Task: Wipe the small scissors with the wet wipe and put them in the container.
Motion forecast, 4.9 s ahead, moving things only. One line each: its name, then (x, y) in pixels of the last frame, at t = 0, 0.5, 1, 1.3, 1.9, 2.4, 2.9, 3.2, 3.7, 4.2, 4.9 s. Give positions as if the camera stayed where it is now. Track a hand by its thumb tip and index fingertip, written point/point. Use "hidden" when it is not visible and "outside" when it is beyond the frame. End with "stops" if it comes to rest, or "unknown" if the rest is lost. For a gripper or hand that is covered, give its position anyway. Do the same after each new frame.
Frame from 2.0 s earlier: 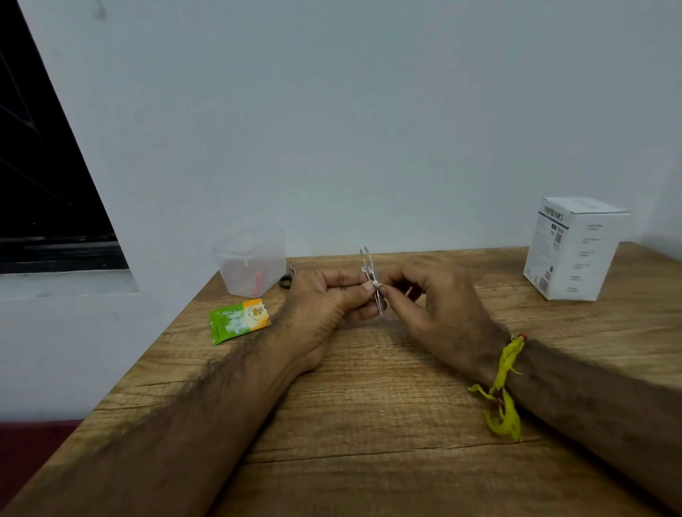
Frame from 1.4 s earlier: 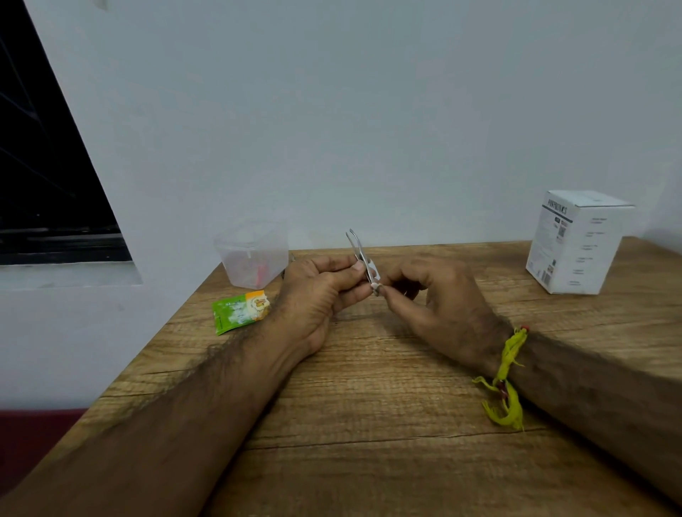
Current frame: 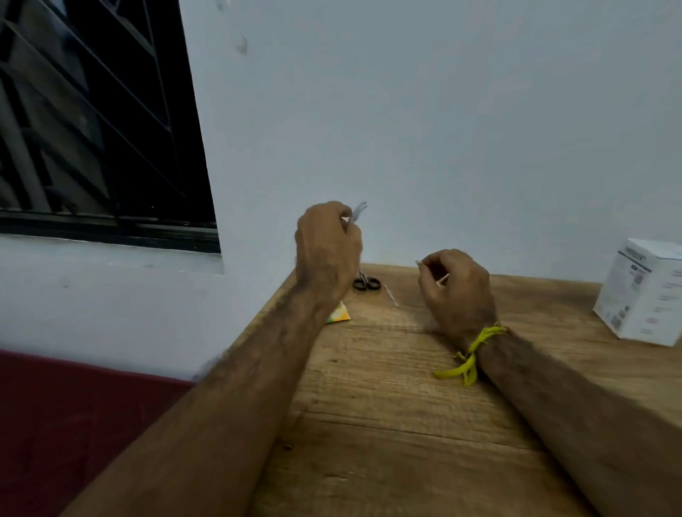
small white wet wipe: (419, 263) (440, 257) (447, 255) (447, 256) (454, 253) (454, 255) (439, 262) (442, 263) stops
thin metal manicure stick: (390, 295) (390, 295) (390, 295) hidden hidden hidden (424, 284) (425, 286) (445, 290) (446, 294) (448, 295)
left hand: (347, 222)/(347, 216) (325, 237)/(326, 228) (371, 233)/(365, 228) (402, 291)/(389, 277) unknown
right hand: (423, 266)/(424, 271) (445, 261)/(445, 265) (451, 257)/(451, 264) (450, 259)/(450, 264) (456, 257)/(456, 262) (458, 258)/(457, 262) (441, 261)/(440, 267) (444, 265)/(443, 268) (452, 270)/(454, 276) stops

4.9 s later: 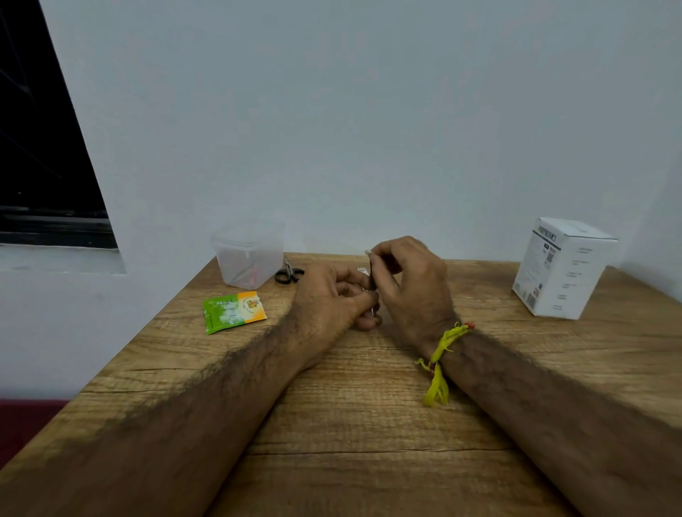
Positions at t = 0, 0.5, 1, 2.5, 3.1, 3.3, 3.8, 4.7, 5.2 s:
small white wet wipe: (369, 253) (366, 254) (365, 257) (359, 272) (349, 287) (347, 293) (348, 296) (355, 277) (367, 260)
thin metal manicure stick: (373, 285) (372, 287) (371, 285) (363, 277) (351, 281) (346, 279) (343, 278) (340, 264) (352, 278)
left hand: (372, 300)/(370, 292) (374, 302)/(371, 293) (371, 296)/(370, 288) (353, 270)/(363, 270) (347, 264)/(347, 274) (342, 265)/(343, 274) (335, 263)/(338, 274) (337, 262)/(337, 260) (351, 270)/(351, 269)
right hand: (374, 257)/(374, 260) (374, 255)/(374, 260) (373, 264)/(373, 266) (369, 277)/(363, 274) (360, 289)/(351, 284) (359, 293)/(349, 289) (358, 298)/(350, 299) (357, 278)/(358, 285) (369, 261)/(369, 271)

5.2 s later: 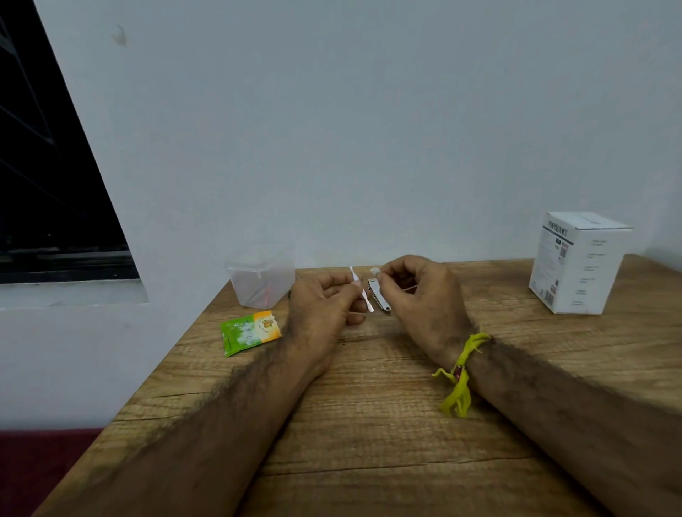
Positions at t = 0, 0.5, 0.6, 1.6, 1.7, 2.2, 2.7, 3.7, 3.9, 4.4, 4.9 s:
small white wet wipe: (375, 271) (375, 273) (375, 271) (381, 265) (376, 268) (375, 268) (373, 270) (364, 287) (365, 285) (358, 298) (359, 301)
thin metal manicure stick: (362, 290) (366, 286) (370, 287) (371, 288) (375, 292) (380, 294) (380, 294) (370, 292) (370, 290) (361, 292) (358, 295)
left hand: (360, 283)/(360, 281) (365, 292)/(376, 283) (372, 294)/(378, 280) (378, 303)/(377, 292) (382, 304)/(379, 291) (382, 310)/(380, 292) (382, 310)/(381, 291) (382, 308)/(371, 277) (372, 299)/(368, 276) (360, 278)/(356, 283) (354, 279)/(352, 286)
right hand: (377, 272)/(378, 282) (377, 274)/(378, 280) (374, 273)/(375, 278) (388, 268)/(387, 270) (384, 270)/(385, 272) (385, 269)/(384, 273) (383, 275)/(382, 276) (374, 286)/(371, 287) (373, 288)/(371, 287) (367, 296)/(357, 291) (368, 305)/(357, 300)

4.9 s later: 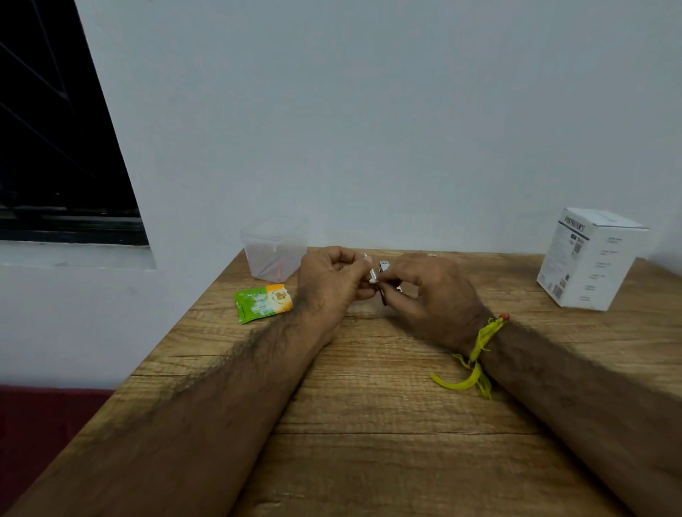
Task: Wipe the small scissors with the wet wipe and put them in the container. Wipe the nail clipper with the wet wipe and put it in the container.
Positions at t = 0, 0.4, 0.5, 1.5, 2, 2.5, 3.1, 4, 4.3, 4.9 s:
small white wet wipe: (374, 280) (371, 291) (373, 286) (371, 293) (375, 286) (386, 258) (396, 250) (389, 253) (386, 255) (411, 238)
thin metal manicure stick: (373, 275) (371, 277) (371, 276) (363, 270) (369, 271) (385, 286) (377, 282) hidden hidden hidden
left hand: (369, 259)/(367, 265) (366, 260)/(364, 266) (364, 259)/(362, 265) (352, 254)/(351, 258) (362, 257)/(360, 258) (386, 265)/(384, 268) (378, 261)/(376, 263) (275, 219)/(265, 203) (273, 217)/(261, 203) (360, 221)/(344, 222)
right hand: (383, 285)/(373, 279) (382, 292)/(374, 291) (383, 292)/(373, 291) (379, 295)/(376, 299) (385, 283)/(379, 286) (397, 258)/(395, 260) (403, 254)/(402, 255) (394, 257)/(396, 259) (393, 260)/(394, 261) (418, 243)/(416, 245)

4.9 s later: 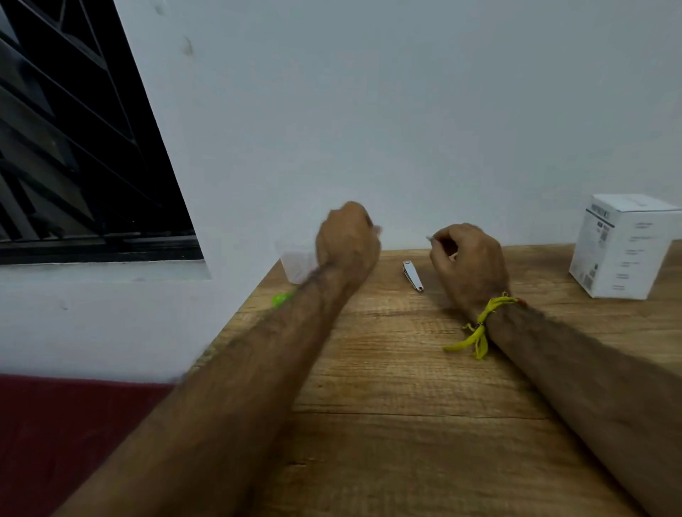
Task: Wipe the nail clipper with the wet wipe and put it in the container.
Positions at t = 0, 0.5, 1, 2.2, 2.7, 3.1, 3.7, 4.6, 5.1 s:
small white wet wipe: (429, 238) (451, 234) (436, 240) (394, 258) (398, 259) (414, 291) (401, 266) (402, 258) (398, 256)
silver and yellow nail clipper: (412, 276) (421, 260) (394, 275) (368, 269) (369, 268) (380, 279) (381, 272) (374, 268) (366, 258)
left hand: (379, 226)/(365, 228) (415, 272)/(405, 270) (394, 267)/(402, 271) (377, 262)/(368, 259) (375, 264)/(367, 257) (382, 268)/(377, 261) (386, 272)/(379, 262) (359, 243)/(360, 244) (358, 250)/(366, 253)
right hand: (436, 241)/(434, 244) (455, 236)/(456, 240) (439, 243)/(441, 246) (391, 259)/(393, 265) (395, 259)/(397, 266) (411, 294)/(428, 293) (397, 267)/(395, 275) (401, 259)/(402, 262) (395, 260)/(395, 261)

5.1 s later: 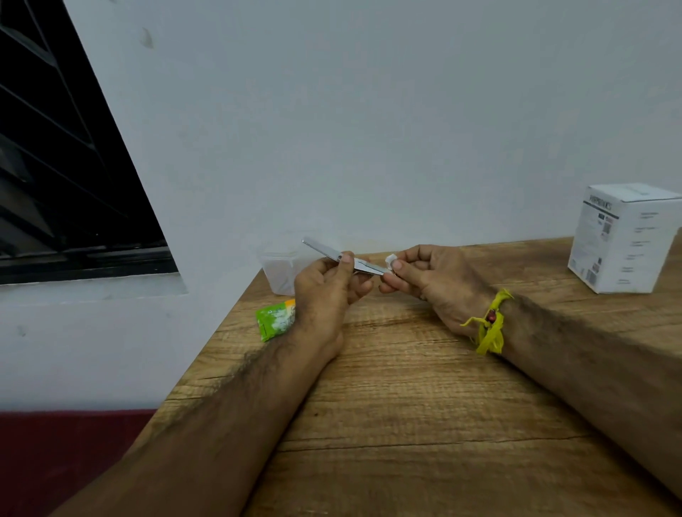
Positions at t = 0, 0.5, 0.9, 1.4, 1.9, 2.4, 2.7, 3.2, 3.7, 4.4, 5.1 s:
small white wet wipe: (391, 260) (395, 254) (395, 251) (400, 244) (405, 236) (398, 235) (406, 222) (417, 210) (431, 179) (417, 187) (402, 219)
silver and yellow nail clipper: (358, 264) (367, 280) (367, 288) (375, 290) (389, 298) (389, 301) (386, 298) (389, 289) (400, 262) (395, 275) (361, 266)
left hand: (348, 255)/(356, 259) (360, 254)/(377, 262) (365, 274)/(361, 261) (378, 275)/(374, 263) (394, 288)/(393, 273) (403, 295)/(384, 270) (407, 301)/(384, 265) (403, 303)/(393, 284) (414, 319)/(407, 277) (392, 265)/(403, 265) (360, 256)/(376, 255)
right hand: (389, 264)/(388, 266) (396, 254)/(396, 260) (397, 252)/(397, 255) (401, 245)/(402, 249) (412, 238)/(410, 241) (400, 240)/(400, 242) (406, 228)/(405, 233) (417, 214)/(414, 219) (433, 186)/(432, 188) (416, 193)/(414, 196) (405, 225)/(403, 224)

